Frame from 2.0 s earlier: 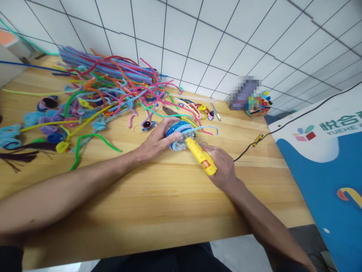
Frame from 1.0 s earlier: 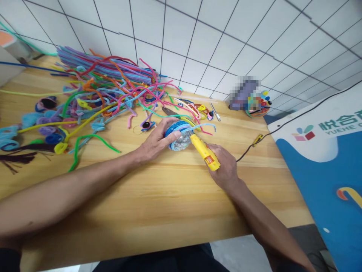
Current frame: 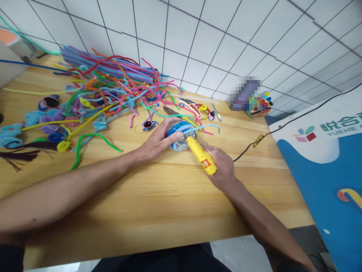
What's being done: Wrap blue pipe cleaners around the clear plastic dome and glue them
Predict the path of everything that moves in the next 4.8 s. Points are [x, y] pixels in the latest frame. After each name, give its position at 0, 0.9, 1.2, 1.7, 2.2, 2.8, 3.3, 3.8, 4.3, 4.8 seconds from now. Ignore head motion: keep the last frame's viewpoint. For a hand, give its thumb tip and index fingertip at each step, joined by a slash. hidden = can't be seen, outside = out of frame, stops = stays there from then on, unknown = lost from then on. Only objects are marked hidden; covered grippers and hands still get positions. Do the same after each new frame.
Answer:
yellow hot glue gun: [201, 156] [206, 153] [203, 154] [249, 127] [241, 133] stops
left hand: [182, 134]/[182, 121] [183, 135]/[182, 122] [183, 134]/[182, 122] [181, 134]/[179, 122] [180, 138]/[179, 124] [182, 139]/[181, 124] [183, 143]/[182, 126] [183, 143]/[183, 125] [180, 142]/[184, 126] [182, 146]/[185, 125]
right hand: [202, 157]/[198, 150] [206, 157]/[202, 146] [204, 157]/[200, 150] [239, 134]/[235, 132] [242, 133]/[248, 131] [191, 135]/[192, 134] [190, 137]/[193, 139] stops

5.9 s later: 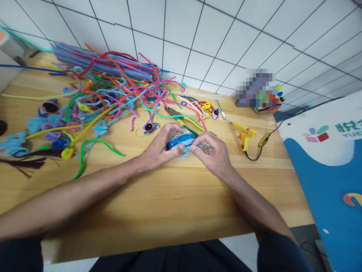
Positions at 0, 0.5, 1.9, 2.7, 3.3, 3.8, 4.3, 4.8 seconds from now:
left hand: [183, 146]/[182, 132] [184, 146]/[180, 131] [185, 149]/[181, 132] [168, 135]/[174, 125] [173, 123]/[164, 125] [158, 118]/[163, 131] [186, 144]/[185, 128] [188, 144]/[185, 128]

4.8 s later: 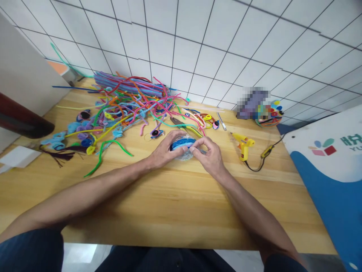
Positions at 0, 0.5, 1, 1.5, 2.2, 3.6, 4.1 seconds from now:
left hand: [187, 148]/[186, 135] [183, 146]/[186, 136] [185, 151]/[187, 135] [183, 154]/[189, 134] [184, 153]/[190, 136] stops

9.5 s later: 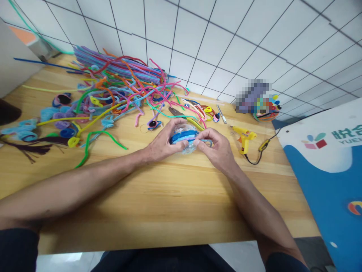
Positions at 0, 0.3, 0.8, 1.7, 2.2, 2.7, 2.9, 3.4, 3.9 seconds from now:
right hand: [194, 141]/[196, 142] [194, 142]/[196, 144] [194, 141]/[196, 143] [193, 139]/[196, 140] [194, 140]/[196, 141] [195, 139]/[197, 141] [202, 135]/[204, 135] [243, 151]/[252, 151] [232, 143]/[232, 138]

